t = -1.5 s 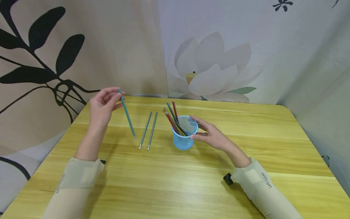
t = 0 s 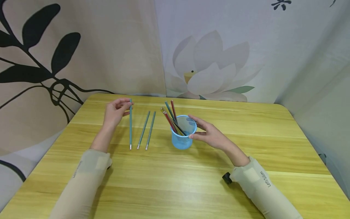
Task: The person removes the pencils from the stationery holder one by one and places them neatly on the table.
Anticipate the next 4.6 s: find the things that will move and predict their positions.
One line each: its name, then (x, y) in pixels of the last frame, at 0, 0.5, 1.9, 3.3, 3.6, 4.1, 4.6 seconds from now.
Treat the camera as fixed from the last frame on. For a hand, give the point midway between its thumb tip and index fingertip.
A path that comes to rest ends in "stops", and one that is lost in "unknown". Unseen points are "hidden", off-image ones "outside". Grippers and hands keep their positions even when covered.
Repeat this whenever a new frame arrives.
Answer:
teal pencil: (131, 125) (133, 125) (135, 131) stops
left hand: (127, 101) (131, 104) (137, 114) (135, 111) (136, 109) (139, 109) (142, 109)

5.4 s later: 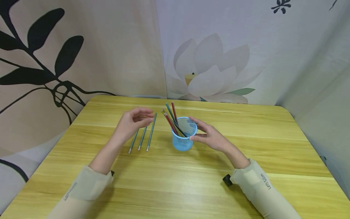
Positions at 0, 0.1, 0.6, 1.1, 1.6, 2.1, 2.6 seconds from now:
left hand: (150, 116) (151, 117) (156, 121) (162, 124) (166, 122) (166, 118) (168, 118)

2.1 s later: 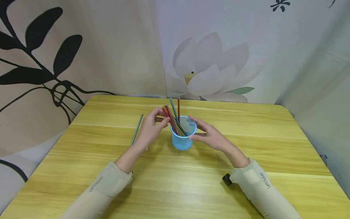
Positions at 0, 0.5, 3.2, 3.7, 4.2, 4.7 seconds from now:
red pencil: (171, 122) (171, 121) (134, 109) (122, 112) (118, 114) (117, 118)
left hand: (166, 117) (167, 117) (128, 101) (117, 103) (113, 104) (114, 107)

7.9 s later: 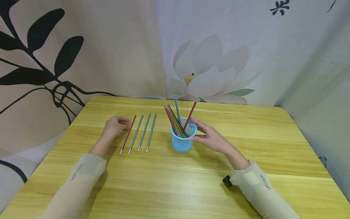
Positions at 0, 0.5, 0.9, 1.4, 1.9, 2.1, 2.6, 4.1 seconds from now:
left hand: (127, 124) (126, 122) (127, 120) (132, 119) (138, 117) (142, 117) (152, 116) (169, 123)

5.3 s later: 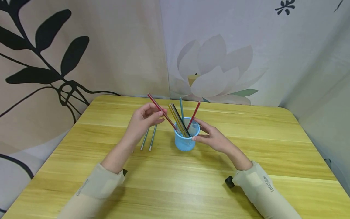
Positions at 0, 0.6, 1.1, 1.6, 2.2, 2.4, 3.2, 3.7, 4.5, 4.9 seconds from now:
red pencil: (163, 113) (145, 108) (128, 109) (116, 109) (106, 109) (107, 112) (114, 119) (118, 123) (122, 128) (123, 129)
left hand: (160, 111) (141, 105) (125, 106) (113, 105) (102, 103) (104, 105) (111, 112) (115, 116) (120, 122) (121, 123)

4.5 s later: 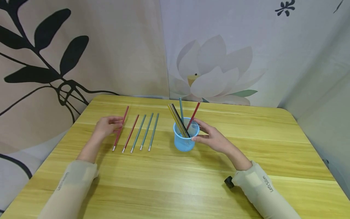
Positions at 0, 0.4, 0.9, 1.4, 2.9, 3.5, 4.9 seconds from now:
left hand: (120, 122) (121, 123) (122, 125) (123, 126) (124, 121) (131, 116) (149, 112)

